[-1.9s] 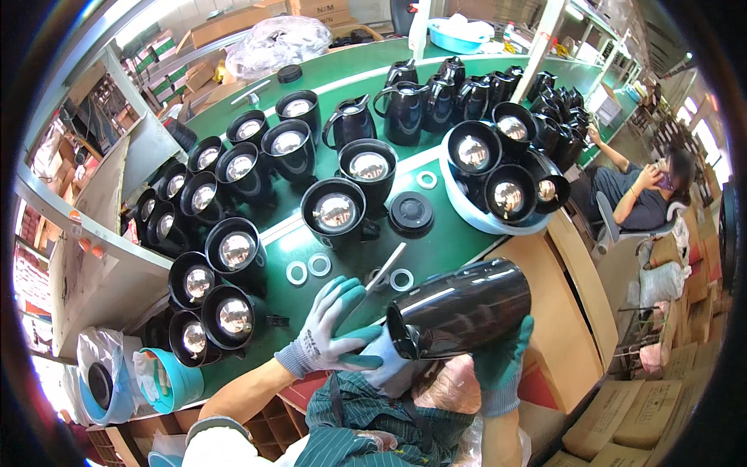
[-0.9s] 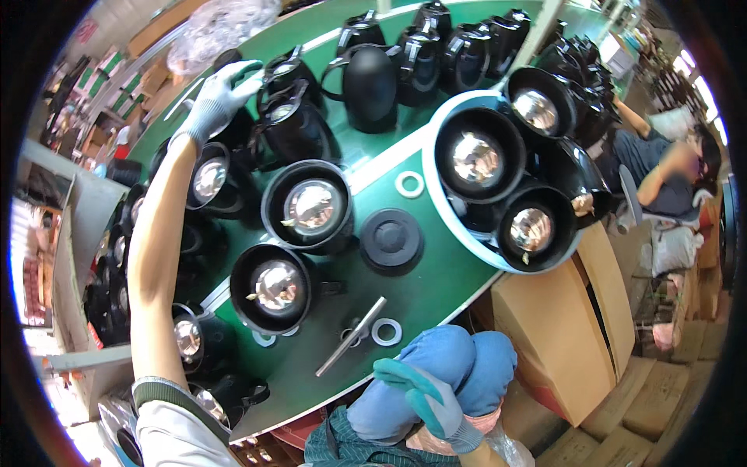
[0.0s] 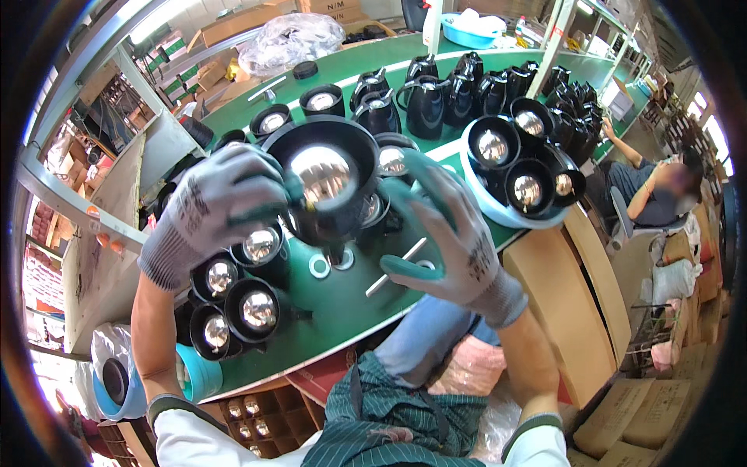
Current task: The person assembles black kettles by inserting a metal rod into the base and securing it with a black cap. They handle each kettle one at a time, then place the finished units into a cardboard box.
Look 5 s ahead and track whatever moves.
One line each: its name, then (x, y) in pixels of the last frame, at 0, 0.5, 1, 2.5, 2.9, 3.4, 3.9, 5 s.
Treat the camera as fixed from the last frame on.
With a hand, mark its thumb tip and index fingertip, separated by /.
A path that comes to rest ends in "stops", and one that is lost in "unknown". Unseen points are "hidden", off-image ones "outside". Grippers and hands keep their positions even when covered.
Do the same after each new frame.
black kettle: (323, 184) (417, 321) (366, 327) (449, 335) (445, 348) (432, 430) (423, 299) (459, 328)
round black base cap: (429, 206) (429, 206) (429, 205) (512, 346) (510, 364) (428, 449) (474, 295) (516, 336)
left hand: (264, 228)/(280, 196) (364, 356)/(355, 301) (362, 315)/(365, 300) (408, 324)/(416, 310) (406, 314)/(413, 306) (428, 337)/(445, 315) (387, 295)/(390, 273) (396, 289)/(404, 274)
right hand: (397, 263)/(401, 194) (456, 366)/(482, 343) (434, 224)/(451, 193) (502, 405)/(528, 312) (467, 411)/(533, 325) outside/(432, 416) (523, 379)/(545, 310) (507, 353)/(508, 308)

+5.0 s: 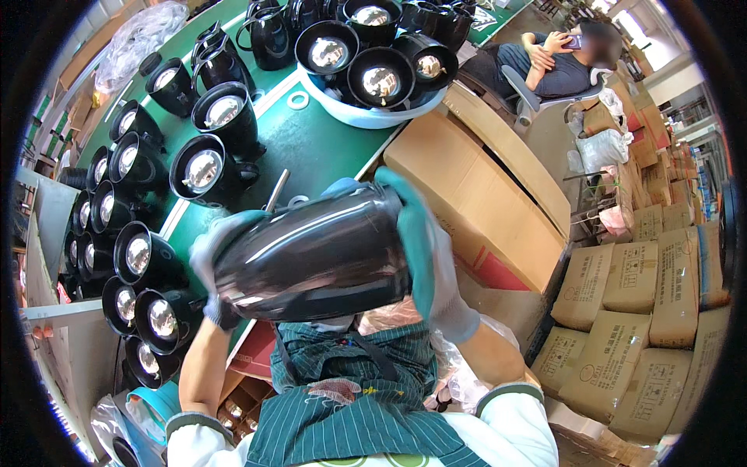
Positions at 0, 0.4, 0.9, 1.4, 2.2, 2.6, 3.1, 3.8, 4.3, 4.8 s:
black kettle: (315, 257) (310, 283) (312, 271) (323, 278) (390, 274) (424, 290) (354, 304) (352, 320) stops
round black base cap: (399, 243) (396, 281) (388, 287) (405, 290) hidden hidden (350, 279) (355, 315) stops
metal T-handle wrench: (278, 194) (278, 194) (278, 194) (278, 194) (278, 194) (278, 194) (278, 194) (360, 268) (377, 271) (362, 260)
left hand: (248, 239)/(248, 219) (269, 251)/(275, 236) (276, 241)/(284, 235) (284, 248)/(291, 236) (374, 297)/(388, 219) (380, 348)/(399, 247) (275, 236)/(243, 213) (334, 317)/(336, 259) (342, 263)/(344, 229) (401, 225)/(409, 231)
right hand: (387, 269)/(371, 213) (395, 352)/(391, 220) (379, 355)/(398, 243) (397, 371)/(416, 227) (444, 262)/(432, 235) (452, 250)/(434, 231) (350, 268)/(358, 238) (410, 221)/(374, 207) (432, 240)/(410, 277) (375, 379)/(365, 359)

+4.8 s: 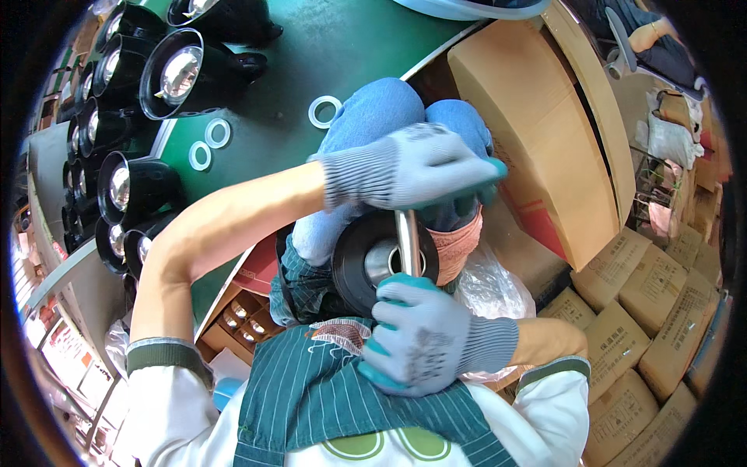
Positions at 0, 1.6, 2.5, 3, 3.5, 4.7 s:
black kettle: (376, 269) (376, 269) (376, 269) (376, 269) (376, 269) (321, 136)
metal T-handle wrench: (405, 243) (407, 278) (414, 269) (417, 265) (400, 230) hidden
left hand: (477, 185)/(481, 185) (386, 273)/(401, 242) (397, 223)/(439, 179) (520, 251)/(509, 241) (452, 255)/(498, 258) (208, 282)/(157, 200)
right hand: (386, 371)/(380, 345) (464, 281)/(454, 311) (403, 352)/(436, 331) (346, 347)/(331, 333) (348, 404)/(333, 369) (433, 99)/(350, 77)

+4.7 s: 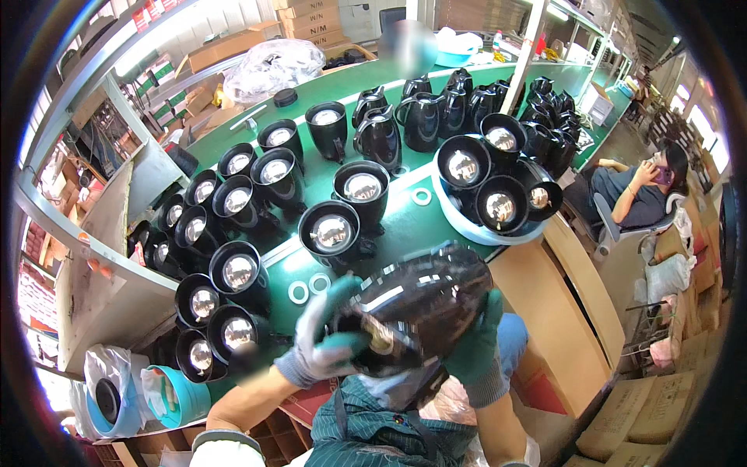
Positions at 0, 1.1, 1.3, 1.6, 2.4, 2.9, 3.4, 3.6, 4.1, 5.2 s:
black kettle: (414, 309) (349, 147) stops
large cardboard box: (560, 298) (560, 298) (557, 300) (577, 308) (574, 302) (565, 321) (560, 329) (562, 329) (554, 323) (556, 317)
stack of round black caps: hidden hidden hidden hidden hidden (573, 348) (573, 348) (573, 348) (573, 348) (551, 347)
left hand: (363, 352)/(349, 296) (312, 152)/(315, 127) (326, 138)/(326, 111) (491, 283)/(518, 254) (495, 243)/(510, 229) (499, 249)/(516, 243) (481, 313)/(489, 297) (482, 310)/(491, 296) (510, 317)/(501, 305) (561, 341)/(548, 334)
right hand: (489, 293)/(456, 280) (555, 300)/(570, 295) (563, 293)/(570, 295) (554, 339)/(578, 317) (575, 325)/(587, 314) (523, 385)/(534, 379) (487, 374)/(503, 361) (502, 360)/(510, 354) (492, 359)/(491, 359) (543, 352)/(564, 361)

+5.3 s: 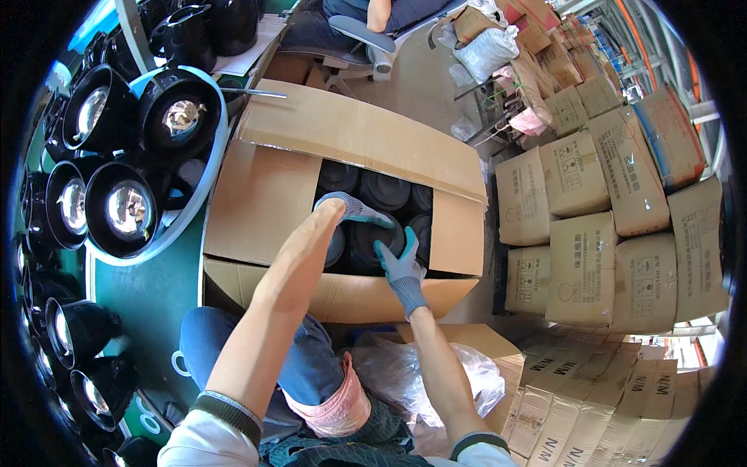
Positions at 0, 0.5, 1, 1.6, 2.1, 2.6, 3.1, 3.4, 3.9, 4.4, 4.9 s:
black kettle: hidden hidden hidden hidden hidden hidden (232, 465) outside (214, 426) (213, 464) (221, 449)
stack of round black caps: (377, 239) (399, 232) (190, 328) (149, 316) stops
round black base cap: hidden hidden hidden (136, 313) (136, 313) (136, 313) (136, 313) (136, 313) (144, 301) outside outside
left hand: (386, 223)/(364, 216) (429, 214)/(393, 204) (174, 321)/(164, 284) unknown
right hand: (375, 245)/(410, 230) (424, 243)/(431, 234) (218, 326)/(226, 261) (195, 291)/(196, 247) (245, 312)/(244, 270) unknown

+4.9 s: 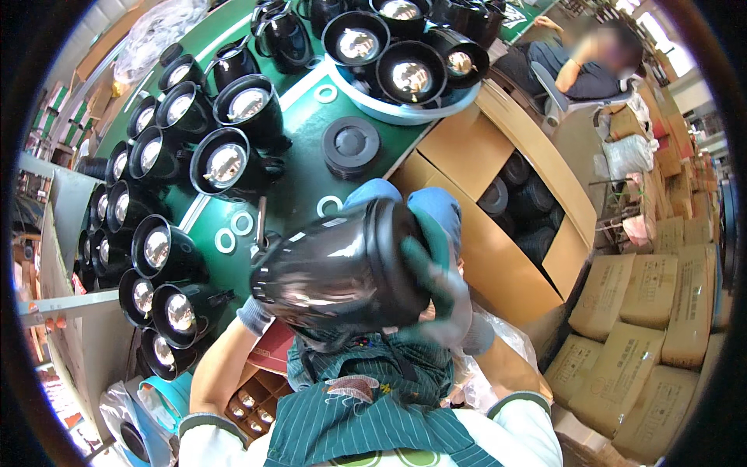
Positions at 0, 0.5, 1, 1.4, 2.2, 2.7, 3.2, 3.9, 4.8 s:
black kettle: (333, 271) (339, 270) (346, 276) (339, 269) (447, 281) (453, 282) (385, 313) stops
metal T-handle wrench: (261, 224) (261, 224) (261, 224) (261, 224) (261, 224) (261, 224) (261, 232) (414, 265) (411, 271)
round black base cap: (399, 259) (430, 261) (427, 281) (416, 273) hidden hidden (388, 284) (392, 298) (392, 298)
left hand: (297, 283)/(303, 253) (291, 267)/(291, 235) (266, 255)/(292, 238) (282, 252)/(292, 231) (391, 352)/(417, 233) (376, 363)/(401, 281) (276, 245)/(246, 229) (378, 303)/(397, 249) (374, 237)/(389, 224)
right hand: (391, 337)/(396, 247) (410, 307)/(419, 204) (413, 339)/(428, 217) (414, 319)/(424, 218) (483, 241)/(452, 223) (541, 250)/(482, 214) (405, 320)/(387, 241) (460, 243)/(428, 220) (467, 268)/(467, 289)

